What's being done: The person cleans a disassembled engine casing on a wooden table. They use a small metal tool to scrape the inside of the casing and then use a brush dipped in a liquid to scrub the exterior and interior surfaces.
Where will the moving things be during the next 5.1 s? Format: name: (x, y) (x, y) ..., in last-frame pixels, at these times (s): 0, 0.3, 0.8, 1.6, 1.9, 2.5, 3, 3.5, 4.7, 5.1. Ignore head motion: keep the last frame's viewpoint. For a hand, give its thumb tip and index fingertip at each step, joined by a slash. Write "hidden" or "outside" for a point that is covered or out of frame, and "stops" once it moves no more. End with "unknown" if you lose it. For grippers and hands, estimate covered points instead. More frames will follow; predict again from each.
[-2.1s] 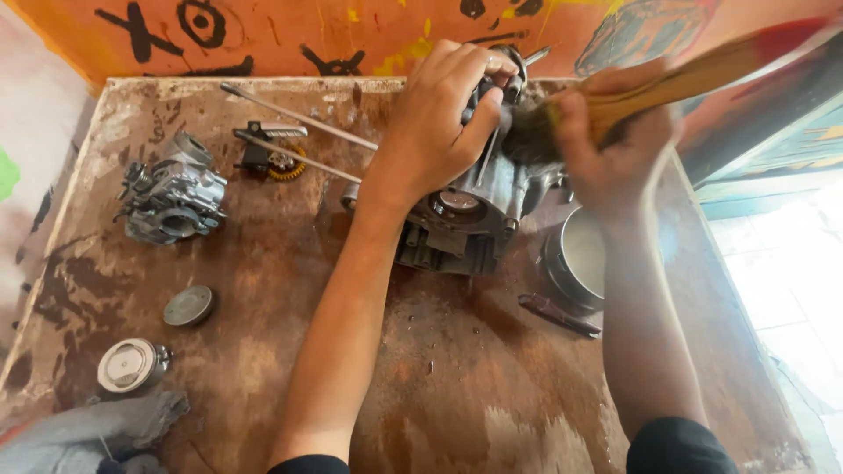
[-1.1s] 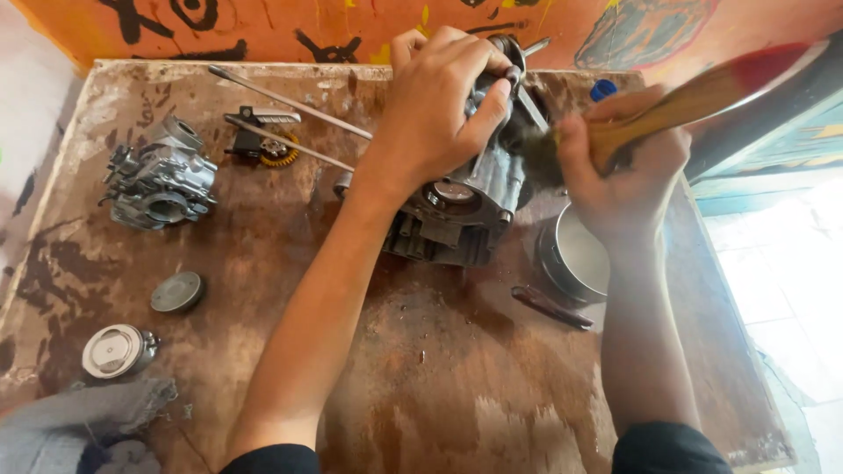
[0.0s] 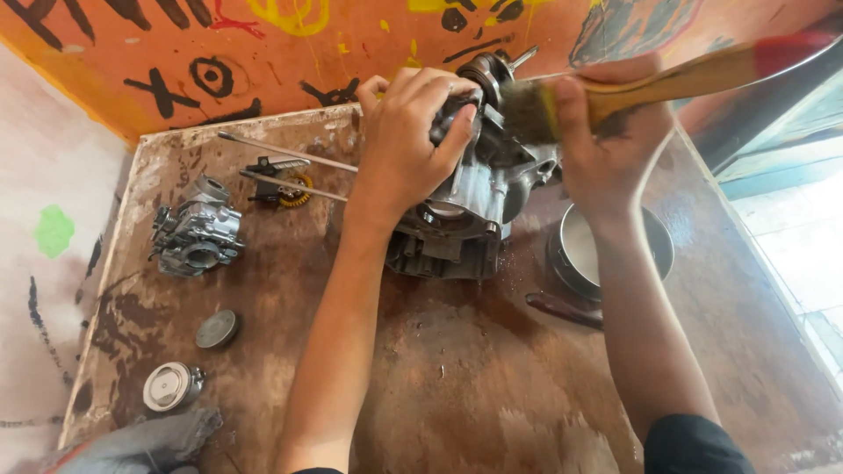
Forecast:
wooden paintbrush with red tip: (645, 91) (589, 155) (563, 130) (557, 123) (543, 147) (602, 124) (613, 52) (542, 60) (607, 161) (601, 161)
metal engine casing with long studs: (461, 182) (454, 180) (448, 187) (445, 187) (446, 185) (447, 190) (448, 184) (459, 180) (447, 185) (446, 186)
left hand: (472, 111)/(469, 89) (463, 105)/(459, 88) (448, 90)/(453, 89) (450, 97)/(438, 99) (449, 97)/(438, 99) (435, 94)/(432, 100) (432, 92)/(431, 100) (445, 97)/(442, 105) (431, 91)/(426, 99) (434, 93)/(427, 99)
right hand: (552, 92)/(569, 88) (524, 149)/(539, 138) (515, 123)/(526, 119) (507, 129)/(524, 122) (499, 158)/(513, 137) (542, 140)/(552, 121) (585, 52)/(586, 52) (548, 30)/(568, 68) (557, 140)/(566, 154) (551, 146)/(563, 158)

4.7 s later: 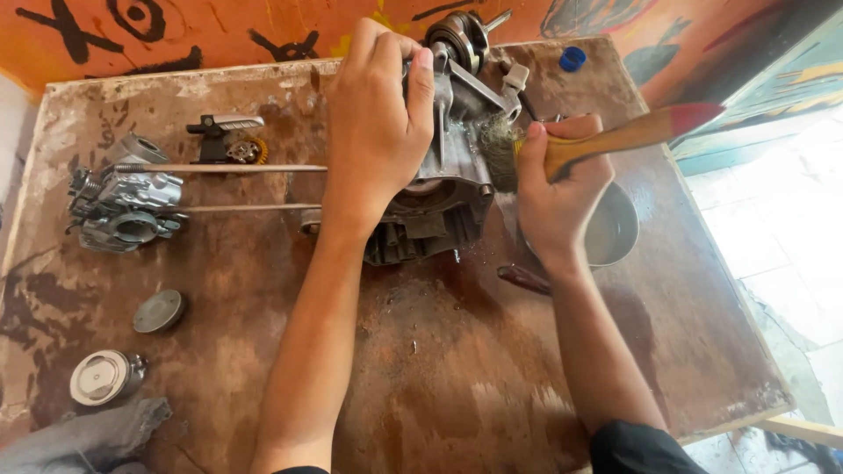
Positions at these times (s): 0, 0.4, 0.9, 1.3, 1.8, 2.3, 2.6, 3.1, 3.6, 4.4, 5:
wooden paintbrush with red tip: (590, 142) (585, 142) (552, 86) (525, 83) (469, 76) (485, 61) (492, 33) (649, 175) (614, 193) (684, 160) outside
metal engine casing with long studs: (432, 158) (430, 159) (413, 164) (402, 167) (386, 166) (396, 156) (403, 154) (442, 148) (448, 148) (448, 153) (431, 152)
left hand: (423, 52)/(414, 62) (425, 55)/(414, 62) (416, 62)/(407, 63) (401, 70)/(400, 71) (344, 64)/(343, 38) (344, 62)/(352, 42) (358, 62)/(362, 31) (354, 113)/(361, 86) (370, 93)/(372, 96) (373, 99)/(362, 105) (378, 111)/(359, 121)
right hand: (543, 118)/(550, 133) (537, 124)/(548, 136) (502, 82)/(510, 92) (477, 92)/(491, 98) (422, 89)/(439, 93) (430, 80)/(448, 90) (427, 44)/(443, 60) (623, 174)/(624, 177) (597, 204)/(605, 196) (645, 162)/(648, 162) outside

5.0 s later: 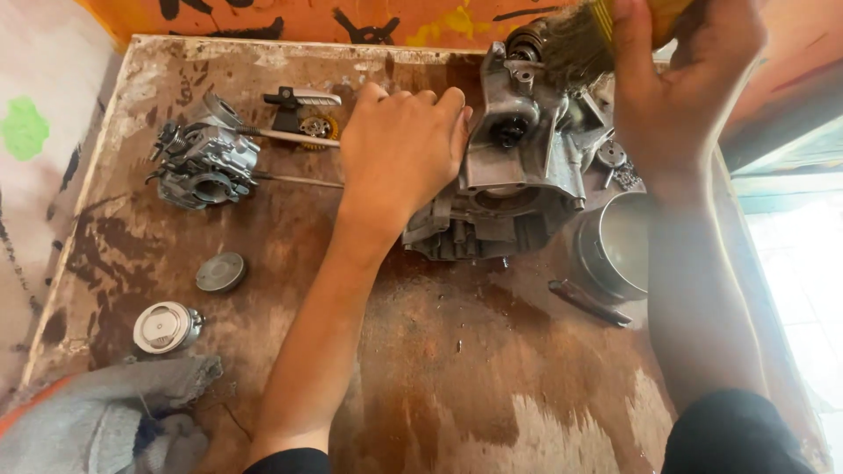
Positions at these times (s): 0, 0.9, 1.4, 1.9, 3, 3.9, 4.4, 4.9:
wooden paintbrush with red tip: (639, 13) (648, 91) (620, 97) (650, 84) (665, 130) (701, 63) outside outside
metal engine casing with long studs: (507, 161) (502, 162) (495, 159) (498, 158) (497, 162) (504, 158) (490, 158) (488, 159)
left hand: (464, 110)/(439, 117) (458, 108)/(432, 117) (459, 104)/(435, 110) (457, 108)/(442, 100) (483, 136)/(435, 98) (466, 141)/(468, 90) (507, 152)/(456, 72) (523, 177)/(441, 59)
right hand: (623, 16)/(643, 9) (595, 114)/(614, 96) (573, 126)/(595, 101) (592, 106)/(618, 81) (623, 126)/(641, 117) (602, 104)/(626, 76) (575, 23)/outside outside

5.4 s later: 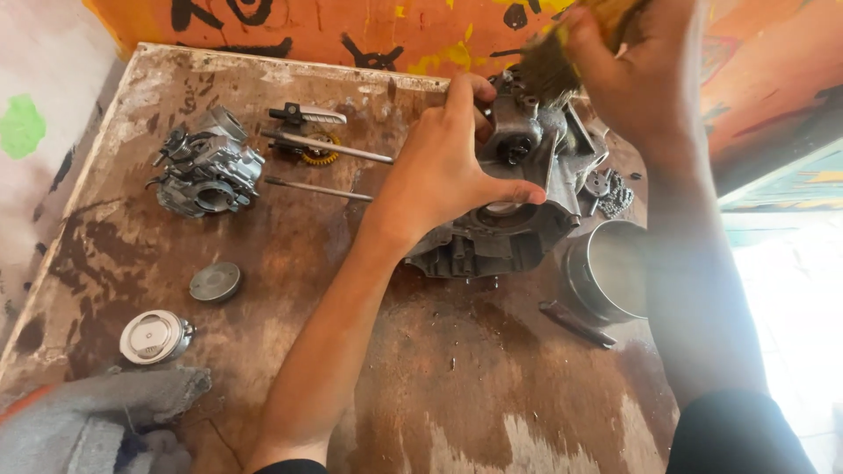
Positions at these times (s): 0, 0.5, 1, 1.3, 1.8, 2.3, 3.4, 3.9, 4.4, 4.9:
wooden paintbrush with red tip: (599, 24) (666, 140) (621, 112) (704, 59) (704, 141) (683, 131) (707, 133) (722, 155) (684, 203) (712, 175)
left hand: (542, 203)/(483, 94) (538, 204)/(491, 72) (542, 206)/(497, 73) (542, 205)/(493, 75) (537, 205)/(494, 73) (538, 205)/(501, 68) (535, 211)/(504, 77) (533, 214)/(501, 76) (538, 215)/(505, 73) (532, 215)/(494, 74)
right hand: (594, 13)/(610, 4) (601, 148)/(602, 146) (582, 114)/(587, 120) (643, 64)/(644, 62) (624, 144)/(629, 147) (627, 139)/(632, 144) (643, 124)/(655, 125) (672, 128)/(656, 147) (618, 177)/(638, 158) (606, 189)/(606, 169)

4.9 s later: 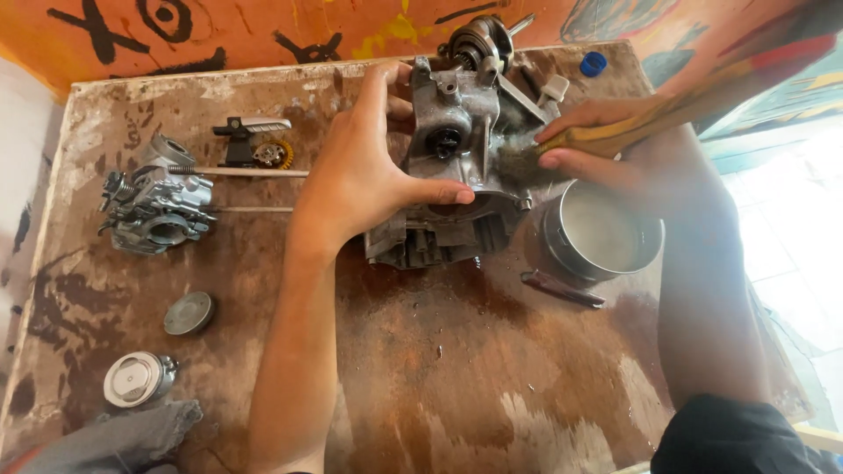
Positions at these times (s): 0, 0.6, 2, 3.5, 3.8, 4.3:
wooden paintbrush with red tip: (645, 122) (633, 127) (655, 92) (578, 97) (628, 83) (740, 145)
metal engine casing with long studs: (450, 165) (446, 166) (449, 166) (452, 190) (450, 182) (485, 193)
right hand: (544, 158)/(542, 136) (537, 149)/(540, 129) (542, 83)/(551, 82) (526, 104)/(538, 115) (541, 106)/(543, 113) (676, 137)/(681, 135)

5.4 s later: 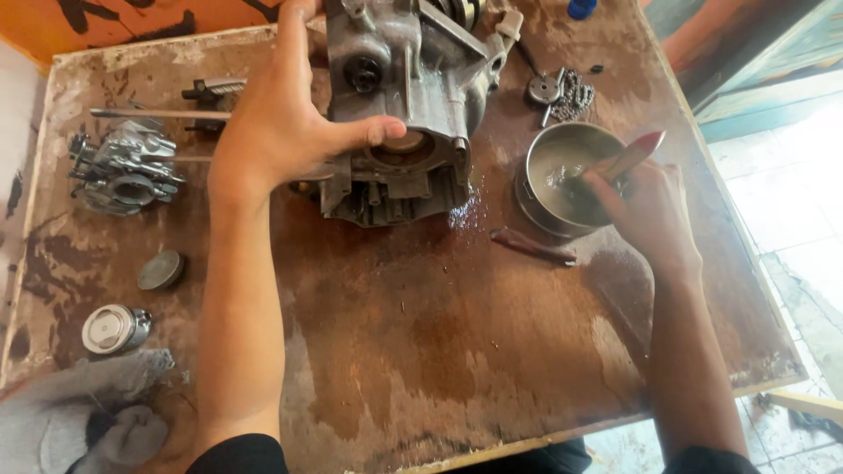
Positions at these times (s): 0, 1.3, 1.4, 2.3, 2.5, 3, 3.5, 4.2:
wooden paintbrush with red tip: (606, 171) (649, 125) (642, 123) (638, 159) (607, 166) (599, 154) stops
metal engine casing with long studs: (398, 105) (364, 49) (380, 65) (351, 87) (351, 87) (364, 94) (353, 66) (333, 19)
left hand: (390, 144)/outside (386, 123)/outside (396, 123)/outside (365, 175)/(310, 148) (372, 211)/(308, 156) (377, 184)/(325, 93) (339, 144)/(294, 70) (351, 121)/(288, 37)
right hand: (594, 174)/(599, 169) (634, 116)/(635, 117) (623, 114)/(620, 112) (625, 151)/(666, 124) (572, 163)/(647, 91) (462, 180)/(509, 47) (427, 118)/(432, 26) (404, 104)/outside

